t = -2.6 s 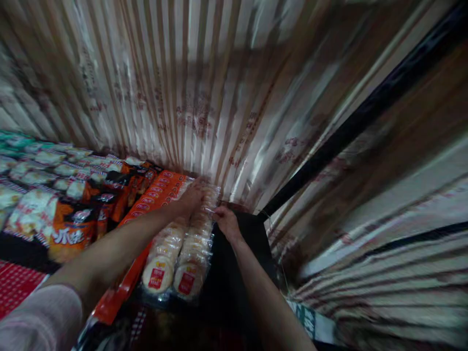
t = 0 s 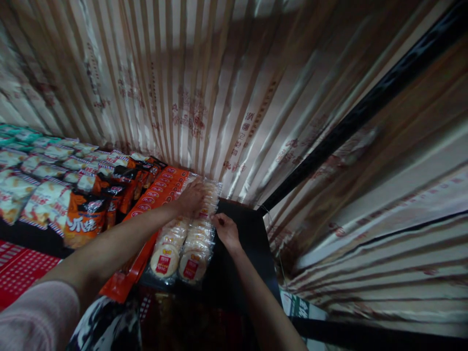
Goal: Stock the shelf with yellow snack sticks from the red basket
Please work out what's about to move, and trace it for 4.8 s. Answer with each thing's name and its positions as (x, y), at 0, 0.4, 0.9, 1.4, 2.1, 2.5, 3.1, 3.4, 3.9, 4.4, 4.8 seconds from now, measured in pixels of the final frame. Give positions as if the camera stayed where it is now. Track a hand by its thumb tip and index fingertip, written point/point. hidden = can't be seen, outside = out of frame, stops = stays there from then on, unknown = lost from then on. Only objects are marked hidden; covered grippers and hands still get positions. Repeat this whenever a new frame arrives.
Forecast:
left hand: (204, 203)/(206, 198) (205, 202)/(207, 197) (207, 203)/(207, 199) (205, 212)/(208, 200) (204, 212)/(209, 197) (206, 212)/(207, 206) (201, 218)/(204, 209) (200, 219)/(203, 210) stops
right hand: (214, 217)/(212, 222) (213, 215)/(210, 217) (214, 213)/(212, 216) (214, 213)/(212, 215) (212, 219)/(211, 221) (212, 218)/(211, 221) (211, 229)/(212, 231) (209, 230)/(209, 231) (212, 226)/(209, 227) (213, 233)/(213, 239) (206, 238)/(206, 240)

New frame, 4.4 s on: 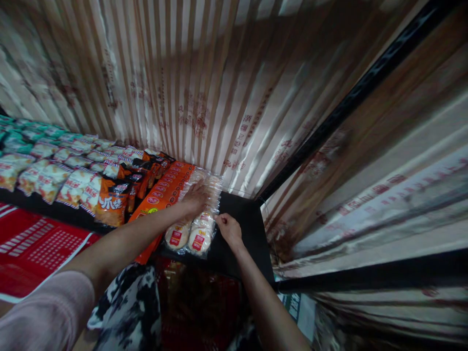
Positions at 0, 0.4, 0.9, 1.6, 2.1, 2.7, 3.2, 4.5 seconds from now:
left hand: (205, 208)/(209, 198) (205, 207)/(208, 198) (205, 215)/(211, 200) (205, 215)/(211, 199) (211, 224)/(212, 222) (206, 267)/(208, 252) (193, 273)/(198, 254) (184, 260)/(187, 244)
right hand: (217, 216)/(217, 222) (211, 221)/(211, 223) (213, 218)/(212, 219) (211, 227)/(211, 230) (215, 225)/(212, 228) (216, 230)/(218, 224) (207, 266)/(203, 254) (204, 256)/(203, 240)

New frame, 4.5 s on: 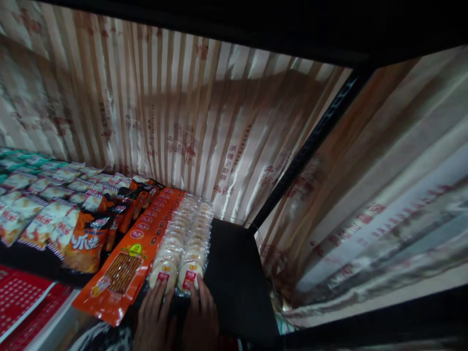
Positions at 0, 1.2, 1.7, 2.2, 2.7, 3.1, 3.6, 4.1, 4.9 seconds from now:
round rice cracker packet with red label: hidden hidden hidden hidden outside outside outside outside (181, 325)
left hand: (167, 313)/(171, 290) outside outside unknown
right hand: (191, 305)/(190, 282) outside outside outside outside outside outside outside (190, 337)/(191, 318)

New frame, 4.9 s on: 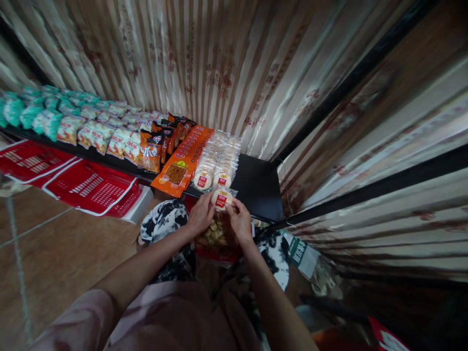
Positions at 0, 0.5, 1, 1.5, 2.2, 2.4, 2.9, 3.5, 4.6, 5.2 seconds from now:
round rice cracker packet with red label: (222, 200) (223, 192) (222, 187) (223, 186) (222, 184) (222, 184) (220, 185) (221, 184) (224, 187) (224, 186)
left hand: (213, 207)/(215, 193) (214, 205)/(220, 193) (215, 208)/(222, 197) (214, 211)/(223, 198) (213, 212)/(223, 199) (214, 212)/(223, 200) (198, 197)/(201, 186) (210, 183)/(204, 167) (223, 179)/(221, 167) (222, 179)/(220, 167)
right hand: (228, 205)/(227, 200) (227, 196)/(227, 193) (228, 192)/(228, 190) (229, 192)/(233, 186) (225, 191)/(227, 179) (224, 192)/(227, 179) (221, 192)/(227, 179) (221, 192)/(228, 179) (230, 188)/(238, 180) (237, 185)/(239, 180)

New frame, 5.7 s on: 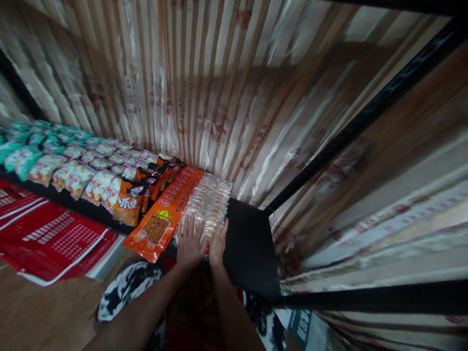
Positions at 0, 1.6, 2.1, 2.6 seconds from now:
round rice cracker packet with red label: (209, 232) (204, 241) stops
left hand: (205, 237)/(204, 221) (189, 295)/(197, 280) unknown
right hand: (222, 225)/(227, 220) (224, 302)/(218, 299) (190, 336)/(193, 327) outside/(198, 350)

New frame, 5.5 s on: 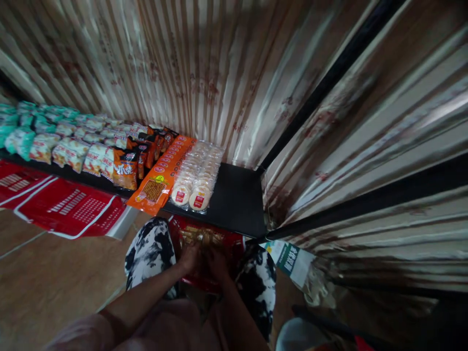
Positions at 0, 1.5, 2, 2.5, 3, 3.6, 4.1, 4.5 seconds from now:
wrapped yellow snack stick: hidden (217, 247) (217, 236) (215, 237) (209, 240) (211, 240) (213, 249) (206, 254)
right hand: (208, 252)/(205, 246) (219, 243)/(221, 234) (216, 246)/(215, 238) (215, 238)/(215, 233) (218, 239)/(220, 231) (219, 244)/(223, 231) (220, 258)/(221, 244) (215, 258)/(218, 239)

